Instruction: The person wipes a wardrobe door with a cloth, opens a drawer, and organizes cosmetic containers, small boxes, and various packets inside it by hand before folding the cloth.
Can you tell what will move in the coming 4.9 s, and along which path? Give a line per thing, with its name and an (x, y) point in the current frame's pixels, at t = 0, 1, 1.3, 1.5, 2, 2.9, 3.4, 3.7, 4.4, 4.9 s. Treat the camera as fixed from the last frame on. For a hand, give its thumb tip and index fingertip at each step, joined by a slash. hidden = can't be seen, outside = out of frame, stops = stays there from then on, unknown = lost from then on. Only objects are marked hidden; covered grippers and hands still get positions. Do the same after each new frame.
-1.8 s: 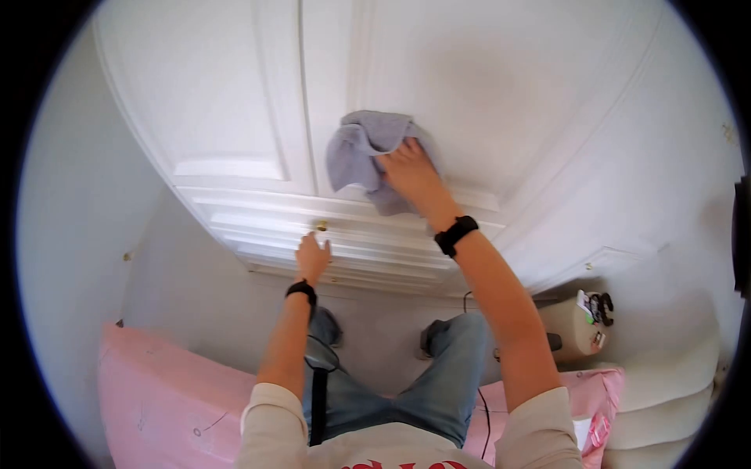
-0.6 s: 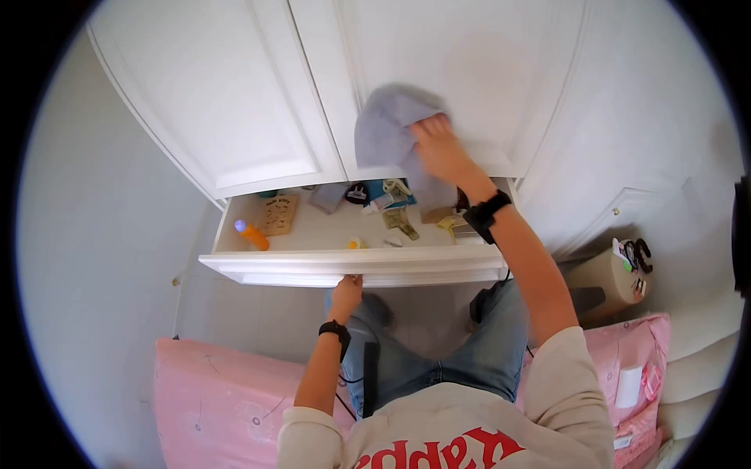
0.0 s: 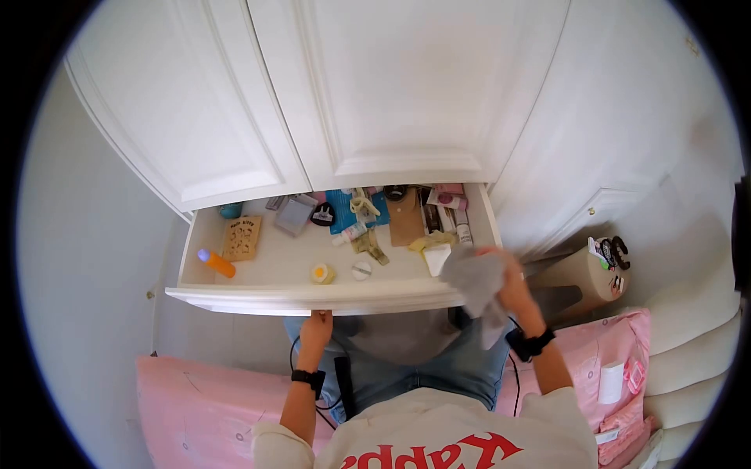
gray cloth: (478, 285) (413, 310) (460, 301) (442, 299) (309, 301) (435, 301) (351, 303) (372, 304) (449, 298) (451, 307)
left hand: (329, 312)/(320, 311) (425, 266)/(421, 264) (469, 265)/(459, 267) (443, 269)/(434, 274) (307, 278)/(303, 283) (443, 264)/(435, 267) (354, 270)/(350, 275) (371, 272)/(365, 276) (460, 268)/(453, 269) (455, 291)/(454, 267)
right hand: (483, 276)/(483, 260) (405, 284)/(410, 278) (466, 293)/(475, 267) (446, 303)/(454, 272) (317, 292)/(321, 284) (436, 294)/(447, 272) (356, 289)/(364, 276) (377, 298)/(382, 284) (454, 293)/(463, 268) (465, 293)/(466, 275)

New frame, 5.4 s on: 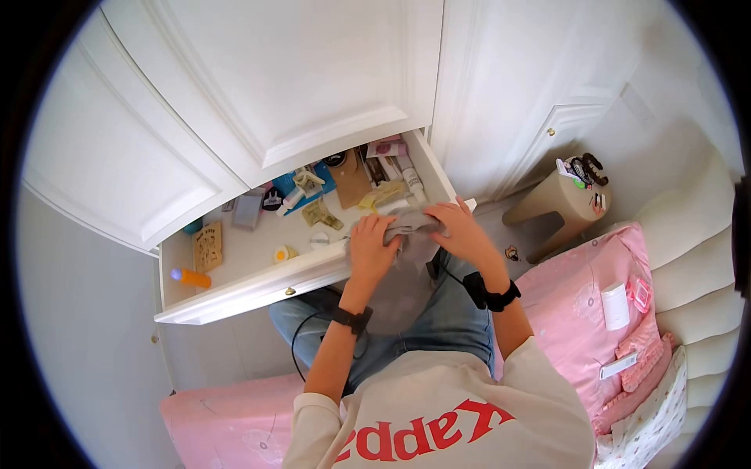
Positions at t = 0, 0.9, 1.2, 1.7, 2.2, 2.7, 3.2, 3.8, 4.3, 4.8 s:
gray cloth: (404, 249) (322, 257) (326, 257) (327, 260) (270, 282) (294, 277) (345, 250) (364, 248) (366, 220) (369, 226)
wide white drawer: (305, 226) (305, 226) (305, 226) (305, 226) (305, 226) (305, 226) (305, 226) (305, 226) (311, 260) (304, 244)
left hand: (399, 239)/(394, 220) (329, 268)/(318, 243) (333, 264)/(316, 243) (329, 266)/(316, 246) (279, 293)/(263, 273) (307, 276)/(291, 260) (379, 241)/(366, 228) (388, 249)/(374, 229) (384, 230)/(374, 220) (378, 233)/(371, 224)
right hand: (432, 235)/(428, 213) (336, 257)/(334, 245) (339, 265)/(331, 247) (339, 263)/(330, 245) (285, 278)/(278, 259) (319, 272)/(297, 256) (395, 251)/(377, 224) (391, 248)/(379, 221) (383, 226)/(374, 204) (383, 229)/(378, 210)

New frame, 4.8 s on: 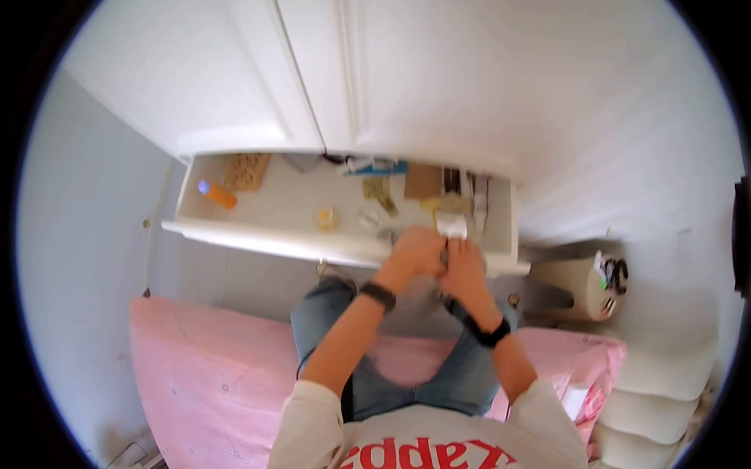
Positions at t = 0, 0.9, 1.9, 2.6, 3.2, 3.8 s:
gray cloth: (432, 254) (445, 309) (437, 307) (372, 294) (384, 292) (508, 306)
wide white drawer: (346, 213) (358, 202) (364, 200) (369, 208) stops
left hand: (438, 267)/(435, 252) (450, 319)/(446, 294) (456, 289)/(438, 281) (379, 299)/(374, 279) (389, 294)/(383, 276) (515, 311)/(509, 294)
right hand: (444, 264)/(449, 246) (450, 320)/(459, 302) (443, 296)/(452, 279) (372, 309)/(384, 273) (387, 309)/(390, 273) (513, 324)/(517, 291)

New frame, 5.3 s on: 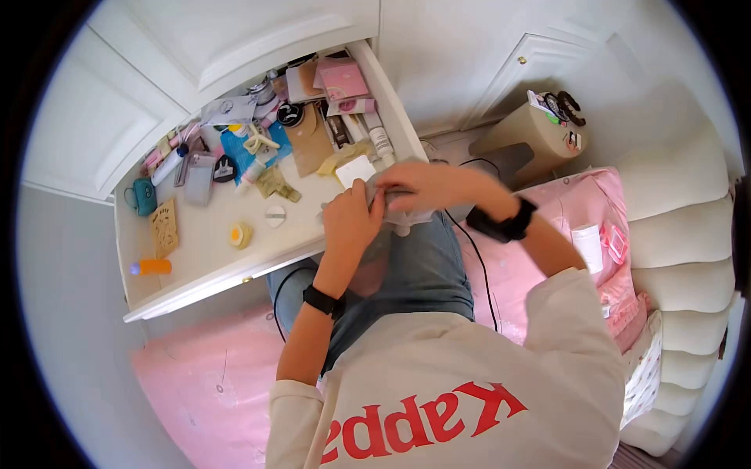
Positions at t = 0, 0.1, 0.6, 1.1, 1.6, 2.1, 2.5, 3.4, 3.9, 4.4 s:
gray cloth: (387, 211) (395, 208) (397, 203) (366, 217) (349, 225) (342, 222) (342, 223) (345, 223) (350, 219) (371, 214)
stack of flat orange, white and clear cases: (304, 82) (304, 82) (304, 82) (304, 82) (304, 82) (303, 70) (309, 63) (308, 85) (295, 96) (288, 101)
pink square booklet: (343, 81) (343, 81) (343, 81) (343, 81) (343, 81) (343, 81) (343, 81) (336, 69) (329, 72) (329, 72)
left hand: (380, 193)/(364, 194) (377, 192)/(361, 192) (363, 197)/(351, 195) (361, 201)/(346, 201) (341, 158)/(344, 168) (315, 76)/(283, 80) (324, 61)/(291, 65) (311, 86)/(285, 82) (289, 100)/(278, 102) (268, 112)/(258, 111)
right hand: (395, 203)/(382, 183) (386, 212)/(377, 186) (373, 220)/(369, 190) (364, 213)/(367, 192) (351, 202)/(364, 186) (346, 191)/(359, 178) (346, 186)/(357, 173) (348, 192)/(360, 177) (355, 196)/(359, 177) (357, 98)/(347, 64)

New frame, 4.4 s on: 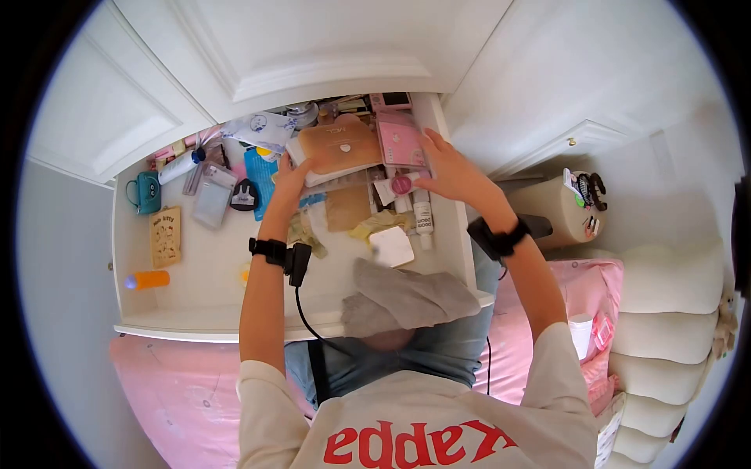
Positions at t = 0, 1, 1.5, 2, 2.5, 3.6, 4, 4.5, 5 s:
stack of flat orange, white and clear cases: (338, 150) (264, 150) (300, 154) (325, 151) (350, 134) (327, 162) (321, 162) (319, 193) (318, 205)
pink square booklet: (401, 142) (390, 126) stops
left hand: (313, 159)/(299, 148) (226, 170)/(226, 161) (259, 171)/(257, 153) (273, 169)/(267, 154) (246, 171)/(246, 154) (278, 180)/(273, 182) (269, 179)/(268, 174) (262, 170)/(284, 181) (297, 219)/(302, 211)
right hand: (422, 181)/(420, 135) (397, 141)/(392, 123) (339, 139)/(340, 138) (370, 144)/(360, 146) (395, 130)/(384, 128) (367, 152)/(355, 156) (360, 158)/(347, 160) (354, 179)/(346, 168) (346, 210)/(332, 176)

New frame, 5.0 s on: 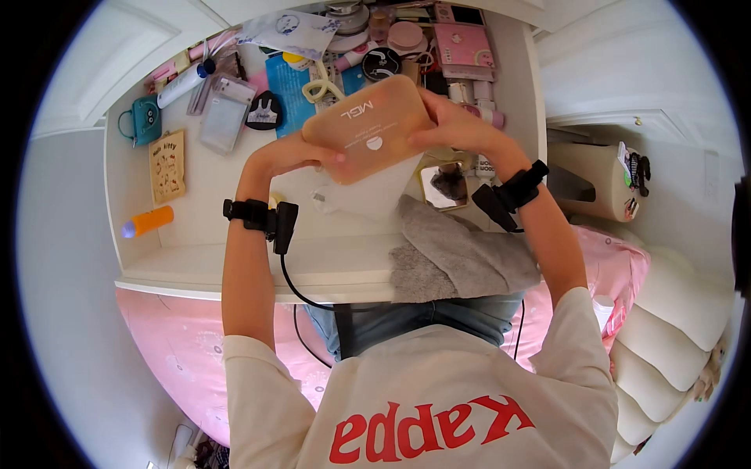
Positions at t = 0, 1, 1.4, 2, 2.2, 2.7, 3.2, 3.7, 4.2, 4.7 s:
stack of flat orange, white and clear cases: (368, 131) (383, 117) (374, 114) (364, 115) (360, 128) (363, 114) (386, 109) (355, 201) (352, 209) (357, 201)
olive translucent hair clip: (327, 168) (327, 168) (327, 168) (327, 168) (327, 168) (327, 168) (327, 168) (327, 168) (242, 160) (247, 167)
left hand: (339, 148)/(344, 135) (356, 108)/(348, 85) (373, 109)/(368, 85) (361, 142)/(352, 99) (348, 156)/(349, 118) (353, 156)/(354, 133) (332, 197)/(347, 189) (271, 200)/(274, 182) (301, 171)/(303, 153) (359, 174)/(362, 152)
right hand: (412, 144)/(393, 96) (411, 92)/(416, 67) (404, 90)/(418, 68) (385, 147)/(389, 103) (380, 153)/(385, 111) (405, 142)/(407, 105) (415, 134)/(412, 104) (371, 207)/(369, 177) (359, 205)/(353, 161) (435, 60)/(443, 27)

